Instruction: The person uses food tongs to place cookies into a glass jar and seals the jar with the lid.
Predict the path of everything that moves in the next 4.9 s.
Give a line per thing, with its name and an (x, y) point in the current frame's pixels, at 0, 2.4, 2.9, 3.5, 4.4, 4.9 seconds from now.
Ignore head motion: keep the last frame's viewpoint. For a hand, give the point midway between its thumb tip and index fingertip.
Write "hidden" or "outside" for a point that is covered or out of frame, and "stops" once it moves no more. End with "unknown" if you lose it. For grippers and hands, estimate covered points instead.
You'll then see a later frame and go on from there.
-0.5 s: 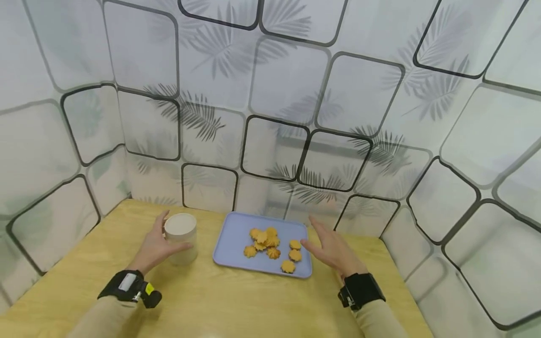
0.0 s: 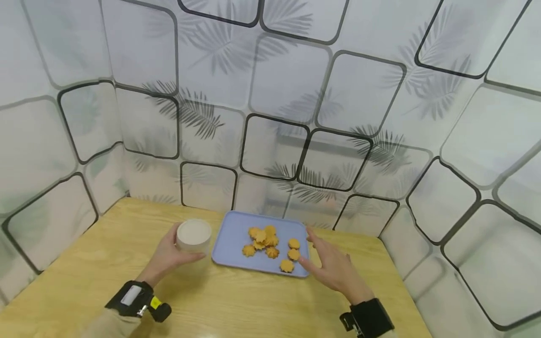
clear glass jar: (194, 249) (256, 303) stops
round white jar lid: (194, 233) (255, 293) stops
left hand: (199, 239) (271, 293) (265, 293) (267, 296) (265, 302) (265, 297)
right hand: (302, 241) (243, 299) (241, 301) (248, 300) (263, 300) (248, 299)

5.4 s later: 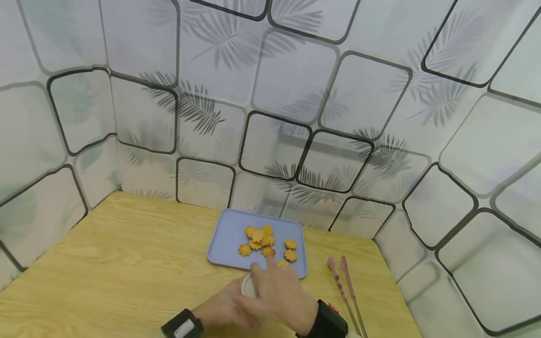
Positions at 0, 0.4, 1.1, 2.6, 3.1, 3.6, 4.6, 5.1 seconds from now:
round white jar lid: (254, 288) (254, 289) (294, 288) (295, 307) stops
pink food tongs: (347, 291) (347, 291) (347, 291) (347, 291) (347, 285) (334, 276) (311, 266) (312, 262)
right hand: (245, 285) (244, 286) (285, 281) (329, 285) (348, 297) (338, 286) (320, 275) (322, 273)

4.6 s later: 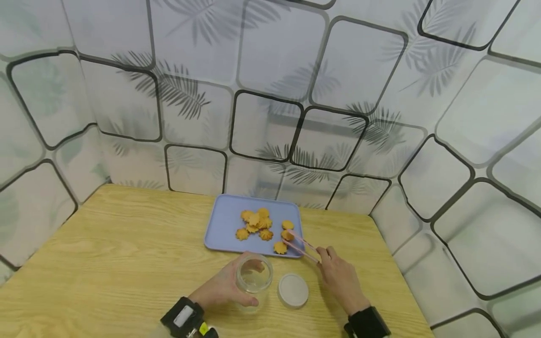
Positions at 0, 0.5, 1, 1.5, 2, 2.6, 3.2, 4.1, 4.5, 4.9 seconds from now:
pink food tongs: (307, 251) (308, 246) (309, 252) (305, 264) (297, 274) (295, 278) (290, 276) (301, 258) (300, 256) (303, 252)
golden flower-shaped cookie: (287, 236) (288, 234) (287, 233) (274, 243) (261, 258) (254, 262) (252, 269) (251, 281) stops
right hand: (318, 257) (320, 254) (319, 260) (315, 274) (309, 286) (307, 286) (305, 287) (312, 269) stops

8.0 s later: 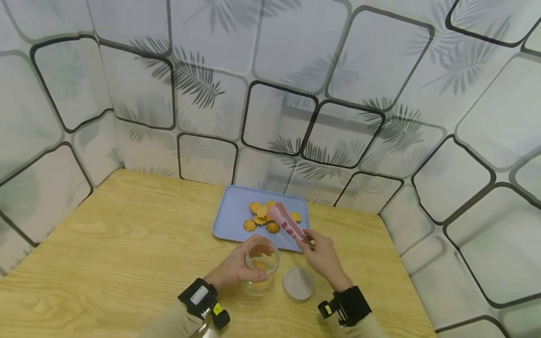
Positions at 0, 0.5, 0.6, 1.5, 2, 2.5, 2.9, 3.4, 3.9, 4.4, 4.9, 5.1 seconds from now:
pink food tongs: (292, 226) (279, 222) (279, 223) (298, 245) (298, 265) (296, 268) (295, 268) (295, 269) (304, 248) (290, 236) stops
golden flower-shaped cookie: (262, 211) (262, 211) (263, 212) (267, 227) (261, 247) (258, 251) (257, 252) (260, 261) stops
right hand: (298, 236) (287, 232) (287, 234) (307, 257) (310, 277) (308, 279) (308, 280) (307, 280) (312, 260) (302, 248) stops

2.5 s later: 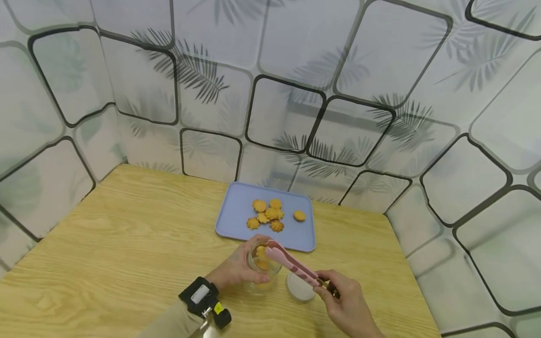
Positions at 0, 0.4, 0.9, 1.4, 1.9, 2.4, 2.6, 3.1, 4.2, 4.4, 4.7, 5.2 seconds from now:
pink food tongs: (300, 269) (299, 270) (299, 271) (308, 249) (294, 236) (292, 236) (292, 237) (294, 241) (306, 243) (308, 244) (310, 248) (306, 264)
golden flower-shaped cookie: (262, 253) (261, 254) (263, 263) stops
browned flower-shaped cookie: (276, 225) (276, 225) (276, 225) (276, 225) (276, 225) (276, 225) (276, 225) (275, 226) (279, 227) (279, 227) (278, 226) (269, 242)
right hand: (312, 282) (312, 282) (312, 283) (317, 262) (306, 248) (303, 249) (303, 251) (307, 255) (318, 257) (319, 261) (319, 265) (317, 277)

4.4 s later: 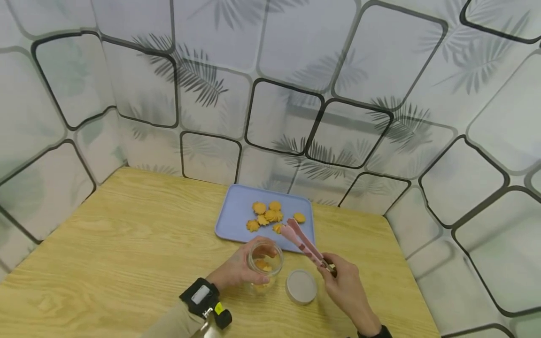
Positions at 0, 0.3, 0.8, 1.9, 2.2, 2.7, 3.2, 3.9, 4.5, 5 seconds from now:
pink food tongs: (307, 245) (309, 249) (305, 265) (302, 274) (302, 274) (302, 273) (302, 266) (297, 231) stops
browned flower-shaped cookie: (278, 228) (277, 227) (269, 242) (264, 255) (264, 255) (266, 260) stops
right hand: (318, 262) (319, 266) (316, 278) (315, 286) (314, 286) (314, 286) (316, 280) (309, 237) (302, 234) (304, 233)

